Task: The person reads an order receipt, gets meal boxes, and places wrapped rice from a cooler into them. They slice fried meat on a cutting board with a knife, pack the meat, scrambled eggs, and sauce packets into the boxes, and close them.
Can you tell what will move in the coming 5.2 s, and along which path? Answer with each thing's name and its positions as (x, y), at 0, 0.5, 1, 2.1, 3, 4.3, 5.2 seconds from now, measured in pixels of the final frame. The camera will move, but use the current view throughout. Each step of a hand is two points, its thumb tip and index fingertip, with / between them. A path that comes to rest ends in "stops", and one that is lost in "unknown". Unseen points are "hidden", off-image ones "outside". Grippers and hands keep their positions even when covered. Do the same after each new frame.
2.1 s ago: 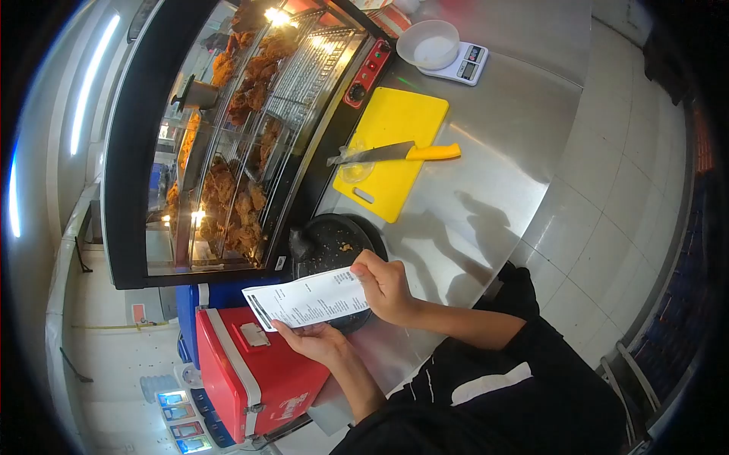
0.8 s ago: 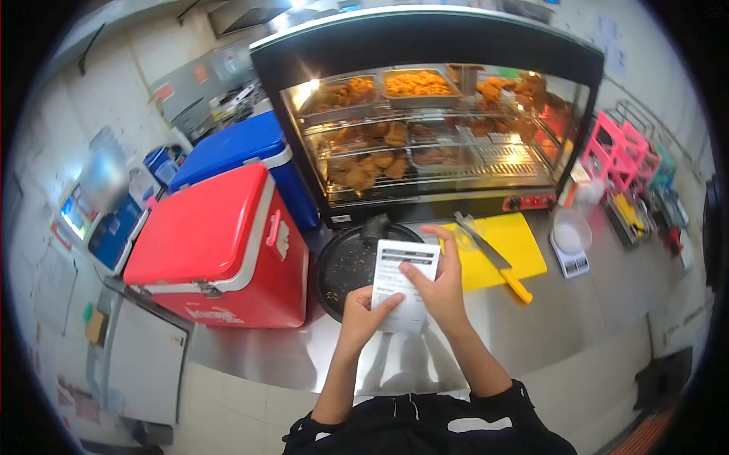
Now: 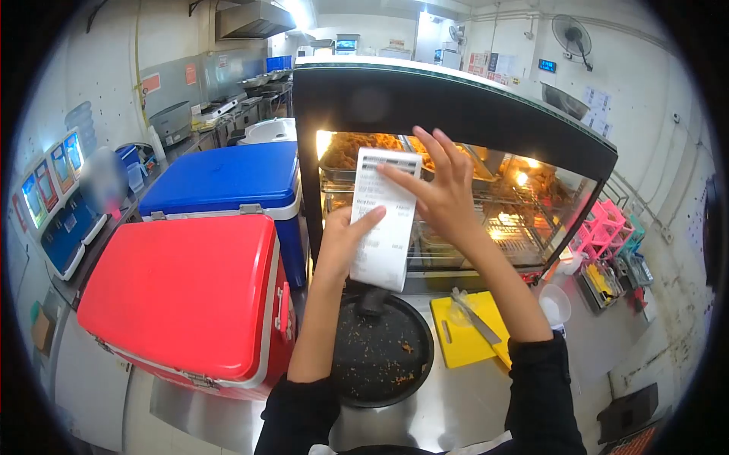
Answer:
white paper order receipt: (384, 218) (355, 112) (329, 105) (335, 104) (325, 99) hidden hidden
left hand: (381, 211)/(384, 215) (354, 116)/(359, 121) (323, 119)/(323, 119) stops
right hand: (409, 185)/(393, 167) (358, 76)/(337, 60) (341, 75)/(330, 59) (366, 87)/(355, 64) (340, 80)/(342, 72) unknown

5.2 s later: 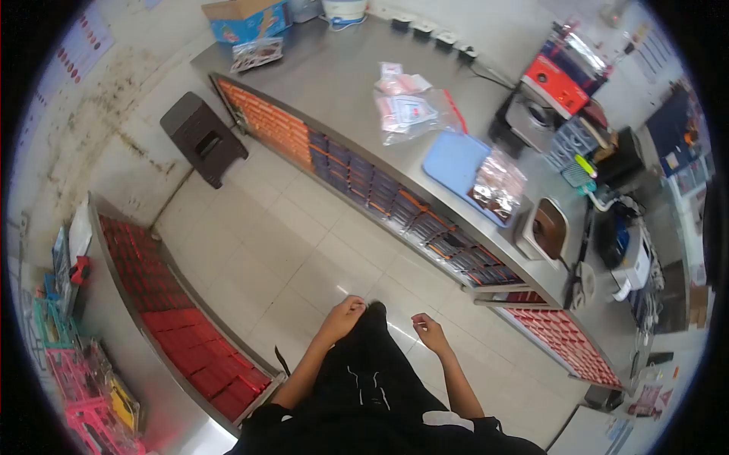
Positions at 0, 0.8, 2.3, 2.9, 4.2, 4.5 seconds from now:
orange and navy meal box: hidden (311, 104) (313, 95) (295, 100) (290, 113) (289, 120)
left hand: (362, 307)/(362, 301) (341, 255)/(337, 250) (301, 109)/(286, 95) (277, 108)/(289, 107) (272, 128)/(280, 124) (273, 135)/(276, 133)
right hand: (416, 323)/(415, 319) (360, 271)/(359, 267) (387, 277)/(388, 277) (385, 279)/(385, 279) (391, 278)/(391, 277) (390, 277)/(390, 277)

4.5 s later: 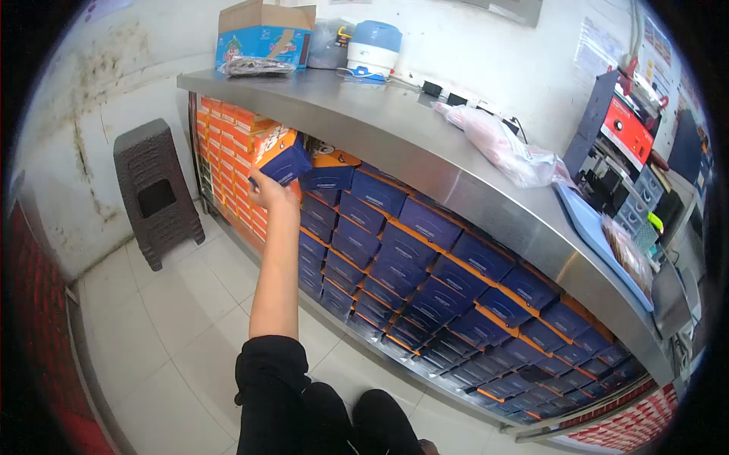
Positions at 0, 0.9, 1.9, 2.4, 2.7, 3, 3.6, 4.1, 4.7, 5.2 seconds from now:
orange and navy meal box: (281, 157) (295, 158) (370, 376) (404, 381) (396, 376) (391, 372) (389, 382) (393, 380) (393, 394) (395, 397)
left hand: (249, 163)/(254, 172) (265, 164)/(280, 158) (327, 397)/(327, 383) (309, 136)/(308, 134) (320, 152)/(318, 146) (306, 141)/(306, 136) (327, 144)/(321, 131) (333, 137)/(332, 123) (386, 171)/(382, 153) (412, 187)/(392, 149)
right hand: (411, 440)/(410, 438) (410, 438)/(409, 435) (401, 405)/(396, 384) (418, 399)/(420, 386) (412, 389)/(410, 383) (407, 382)/(402, 378) (402, 391)/(402, 383) (407, 392)/(408, 382) (408, 410)/(411, 395) (411, 416)/(413, 401)

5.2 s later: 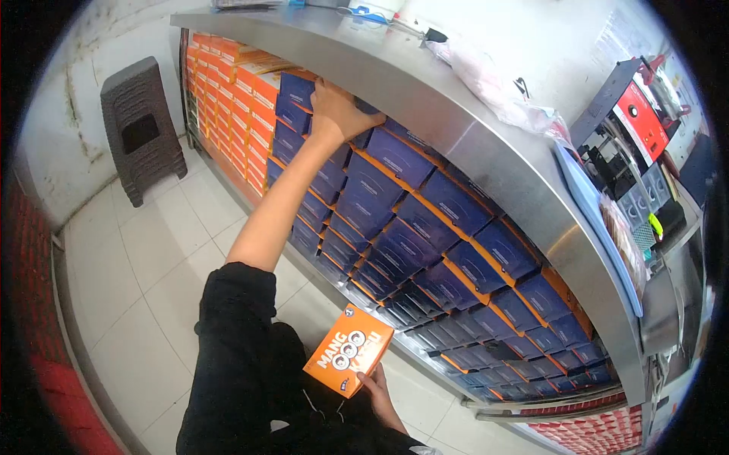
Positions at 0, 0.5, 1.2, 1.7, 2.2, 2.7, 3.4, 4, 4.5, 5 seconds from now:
orange and navy meal box: (349, 349) (331, 370) (184, 271) (229, 257) hidden hidden hidden hidden hidden hidden
orange and navy meal box: (355, 123) (329, 118) hidden hidden hidden hidden hidden hidden hidden hidden
left hand: (383, 114)/(365, 73) (352, 146)/(311, 111) unknown
right hand: (360, 373)/(366, 357) (349, 399)/(357, 375) (199, 306)/(203, 265) (217, 201)/(225, 227) unknown

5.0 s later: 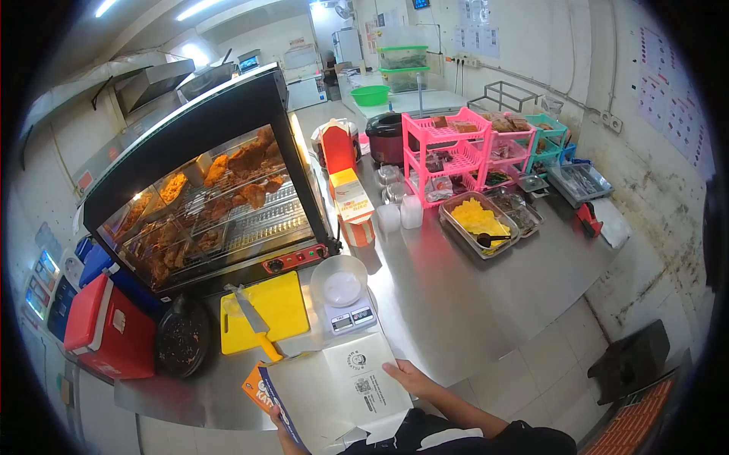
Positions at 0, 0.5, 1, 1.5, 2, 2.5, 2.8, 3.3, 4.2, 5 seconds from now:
orange and navy meal box: (336, 392) (356, 371) (436, 329) (410, 279) (405, 282) (405, 282) (405, 282) (404, 271) (443, 293) (428, 323)
orange and navy meal box: (257, 388) (277, 392) (284, 400) (332, 401) (340, 383) (335, 397) (348, 378) (406, 340) (377, 347) (362, 340)
left hand: (277, 406)/(284, 390) (273, 381)/(251, 377) (288, 397)/(258, 389) (339, 402)/(307, 384) (334, 394)/(328, 394) (327, 407)/(316, 393) (316, 404)/(329, 390) (397, 389)/(384, 364) (394, 393)/(401, 381) (333, 426)/(332, 412)
right hand: (383, 365)/(373, 370) (401, 348)/(393, 351) (431, 302)/(425, 295) (388, 293)/(378, 277) (349, 400)/(349, 368) (353, 408)/(343, 374) (389, 361)/(374, 365) (421, 296)/(419, 295) (471, 325)/(472, 323) (403, 358)/(398, 339)

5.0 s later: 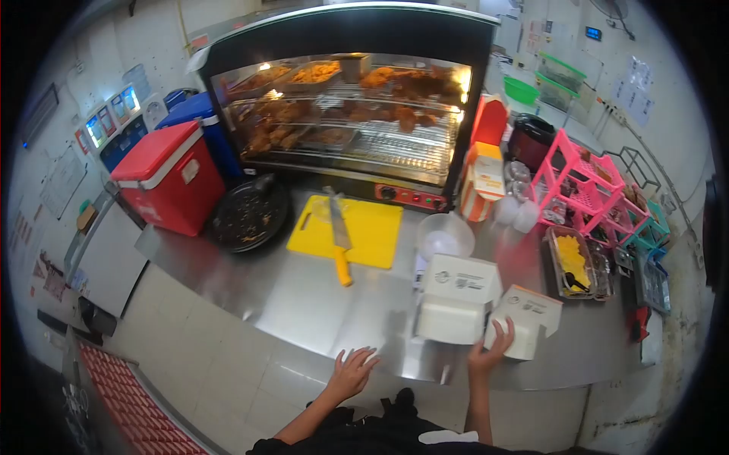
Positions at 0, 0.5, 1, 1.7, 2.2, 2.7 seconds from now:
white paper order receipt: (198, 59) (198, 59) (198, 59) (196, 60) (173, 66) (151, 73)
orange and navy meal box: (523, 322) (430, 331) stops
left hand: (367, 372)/(378, 359) (199, 378)/(198, 369) (134, 306)/(135, 302) (117, 170)/(119, 164) unknown
right hand: (481, 342)/(492, 322) (177, 291)/(169, 279) (136, 185)/(136, 170) (186, 56)/(187, 50) unknown

